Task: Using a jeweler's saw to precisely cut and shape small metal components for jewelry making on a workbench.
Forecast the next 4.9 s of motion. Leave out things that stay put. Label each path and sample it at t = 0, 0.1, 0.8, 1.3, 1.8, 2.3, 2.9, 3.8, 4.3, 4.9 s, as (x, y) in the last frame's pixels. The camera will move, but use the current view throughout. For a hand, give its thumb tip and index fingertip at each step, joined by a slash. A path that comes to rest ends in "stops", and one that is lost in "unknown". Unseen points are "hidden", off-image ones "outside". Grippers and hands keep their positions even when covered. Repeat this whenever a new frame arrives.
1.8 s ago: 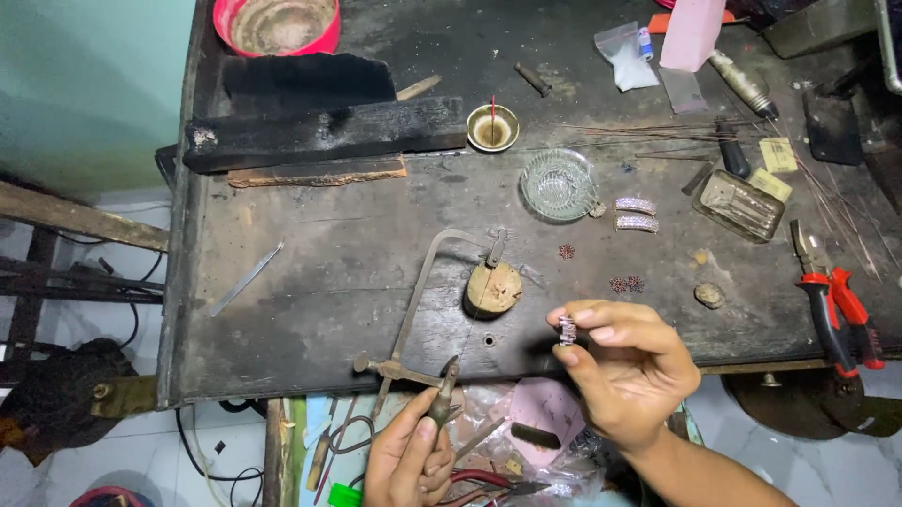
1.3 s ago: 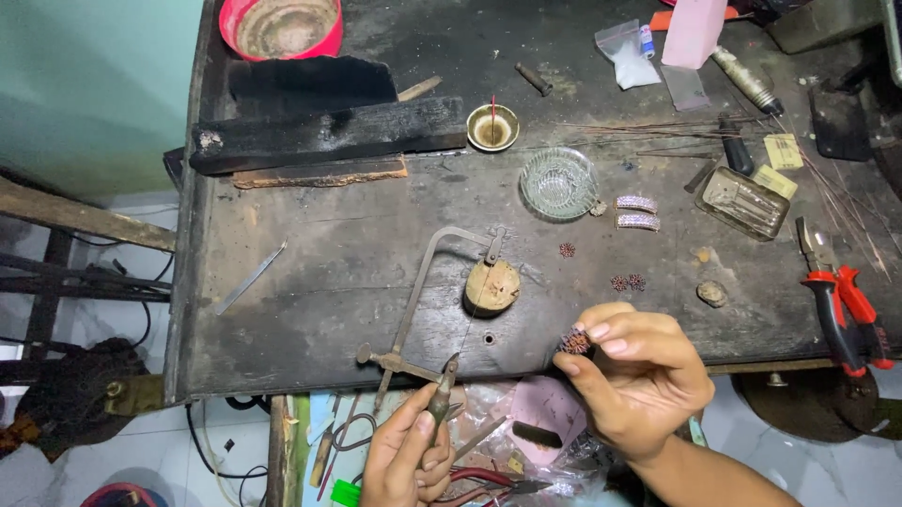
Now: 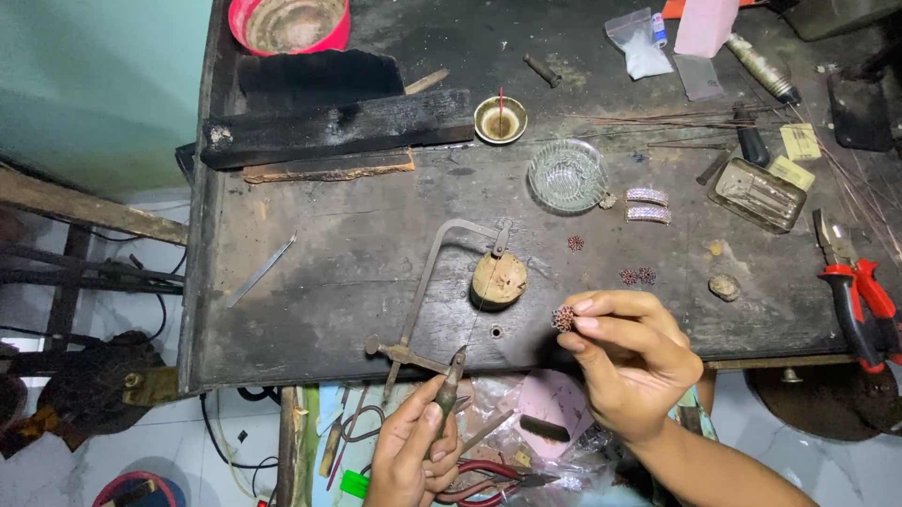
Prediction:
jeweler's saw: (419, 300) (418, 301) (429, 312) (566, 328) (557, 320) (556, 319) (571, 308) (569, 299) stops
small beaded metal jewelry piece: (564, 318) (561, 317) (536, 271) (520, 275) stops
left hand: (435, 409)/(446, 373) (435, 408)/(445, 372) (446, 423)/(448, 388) (479, 416)/(482, 372) (474, 403)/(479, 360) (473, 399)/(478, 358) (472, 403)/(482, 355) (478, 401)/(490, 349) (481, 387)/(493, 337) (478, 384)/(493, 336)
right hand: (568, 333)/(582, 325) (563, 331)/(578, 328) (540, 282)/(545, 272) (524, 285)/(531, 273) (521, 285)/(528, 284) stops

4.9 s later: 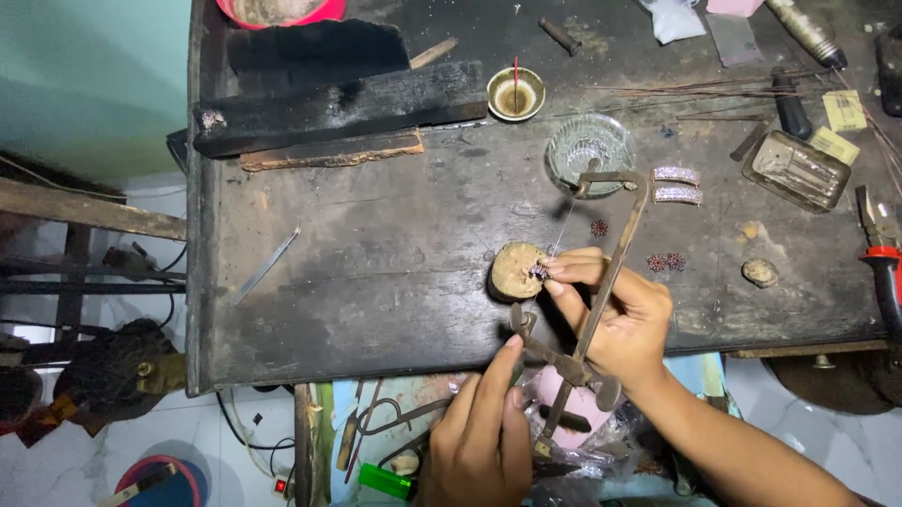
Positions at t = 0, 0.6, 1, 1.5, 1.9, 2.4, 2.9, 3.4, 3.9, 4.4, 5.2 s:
jeweler's saw: (603, 293) (594, 325) (593, 353) (601, 346) (596, 353) (605, 331) (613, 318) (601, 339) (593, 358) (603, 327) (511, 311)
left hand: (504, 393)/(519, 340) (490, 426)/(504, 379) (487, 442)/(495, 394) (492, 434)/(500, 390) (488, 449)/(496, 395) (507, 411)/(509, 372) (506, 404)/(512, 357) (494, 432)/(505, 390) (484, 459)/(492, 403) (497, 420)/(505, 374) (484, 431)/(496, 387)

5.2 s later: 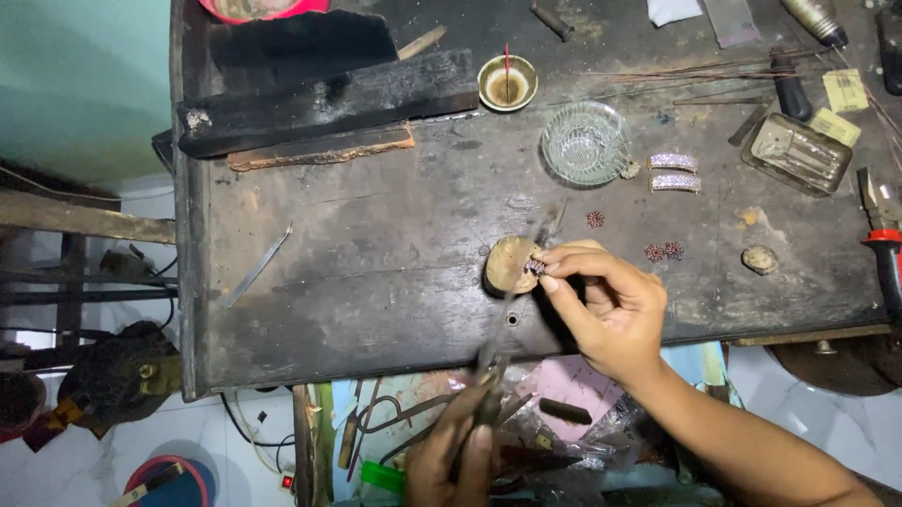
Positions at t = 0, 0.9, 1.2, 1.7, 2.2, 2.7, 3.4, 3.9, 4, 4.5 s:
jeweler's saw: (507, 307) (457, 307) (455, 304) (457, 296) (460, 288) (453, 300) (457, 296) (422, 303) (392, 288) (436, 281)
small beaded metal jewelry piece: (536, 266) (535, 267) (534, 267) (535, 266) (534, 267) (534, 268) (536, 266) (535, 267) (534, 267) (607, 294)
left hand: (483, 429)/(495, 384) (474, 436)/(485, 398) (472, 430)/(488, 394) (477, 424)/(492, 387) (477, 415)/(489, 377) (473, 427)/(486, 393) (476, 423)/(485, 385) (447, 438)/(458, 400) (425, 425)/(446, 388) (451, 395)/(458, 362)
right hand: (548, 277)/(551, 276) (545, 277)/(551, 277) (546, 276)/(551, 276) (547, 275)/(553, 277) (548, 275)/(554, 277) (546, 275)/(552, 277) (549, 275)/(554, 275) (547, 276)/(552, 276) (547, 276)/(553, 276) (605, 310)/(642, 312)

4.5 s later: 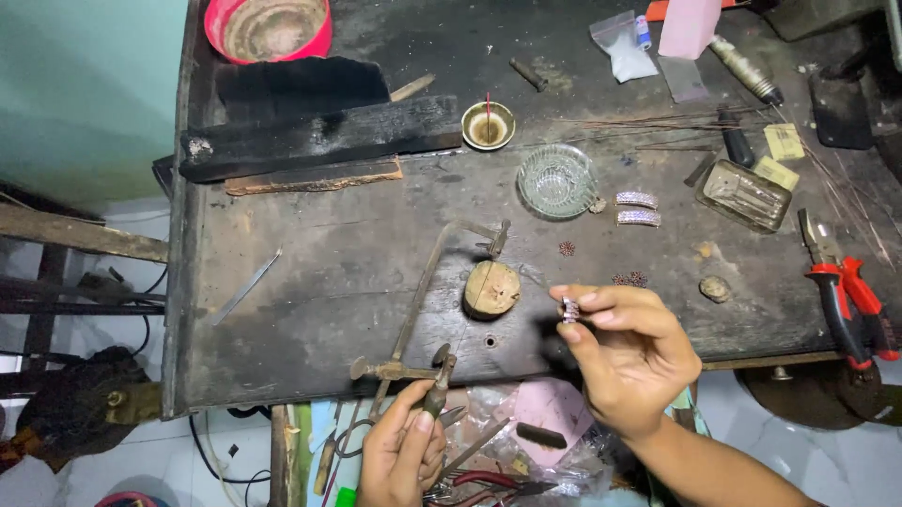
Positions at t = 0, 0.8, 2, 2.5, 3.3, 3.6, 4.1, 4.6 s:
jeweler's saw: (417, 303) (411, 301) (473, 342) (552, 337) (557, 335) (571, 328) (572, 318) (566, 310)
small beaded metal jewelry piece: (569, 310) (584, 344) (522, 278) (508, 288) stops
left hand: (428, 414)/(436, 382) (427, 411)/(438, 381) (457, 440)/(436, 397) (467, 428)/(475, 384) (462, 422)/(468, 381) (465, 421)/(466, 438) (472, 419)/(478, 372) (472, 415)/(480, 369)
right hand: (568, 325)/(600, 326) (572, 358)/(626, 350) (529, 292)/(534, 276) (513, 296)/(522, 290) stops

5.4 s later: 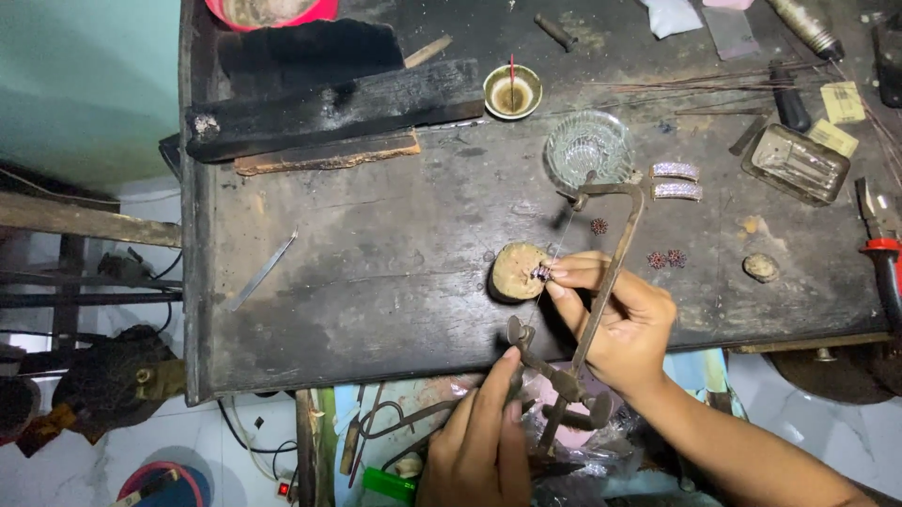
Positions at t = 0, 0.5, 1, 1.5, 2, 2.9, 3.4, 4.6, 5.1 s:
jeweler's saw: (602, 299) (591, 323) (598, 342) (596, 351) (605, 346) (611, 314) (616, 308) (610, 335) (604, 354)
left hand: (507, 407)/(517, 351) (497, 431)/(507, 377) (494, 444)/(501, 395) (487, 444)/(495, 402) (491, 443)/(500, 395) (503, 422)/(511, 368) (503, 406)/(511, 357) (500, 427)/(505, 380) (497, 455)/(493, 403)

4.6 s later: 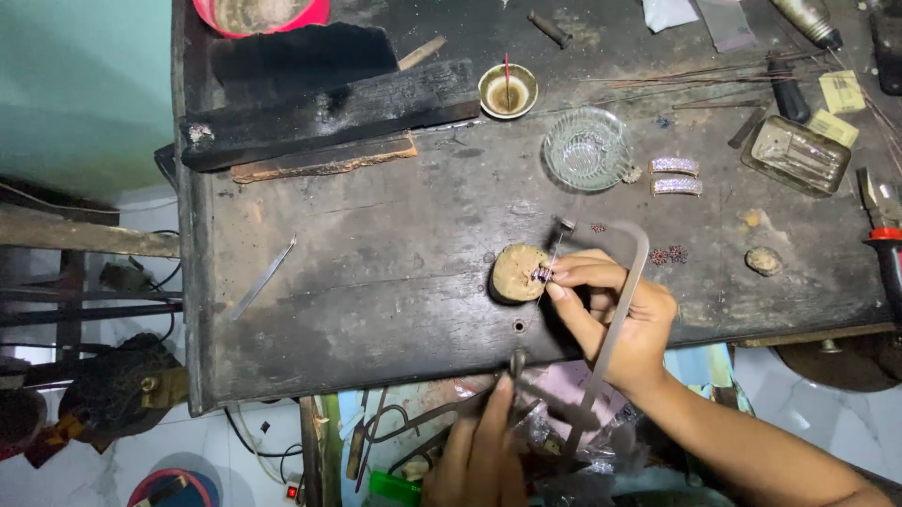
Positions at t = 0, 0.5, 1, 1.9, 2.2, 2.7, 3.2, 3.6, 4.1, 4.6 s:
jeweler's saw: (613, 335) (607, 354) (617, 321) (592, 344) (570, 340) (522, 298) (476, 314) (469, 307) (466, 302) (467, 297)
left hand: (505, 430)/(508, 383) (502, 457)/(497, 405) (507, 420)/(513, 374) (493, 452)/(498, 405) (492, 453)/(497, 406) (494, 419)/(508, 379) (486, 452)/(496, 415) (486, 433)/(504, 395) (487, 430)/(512, 397) (489, 420)/(506, 387)

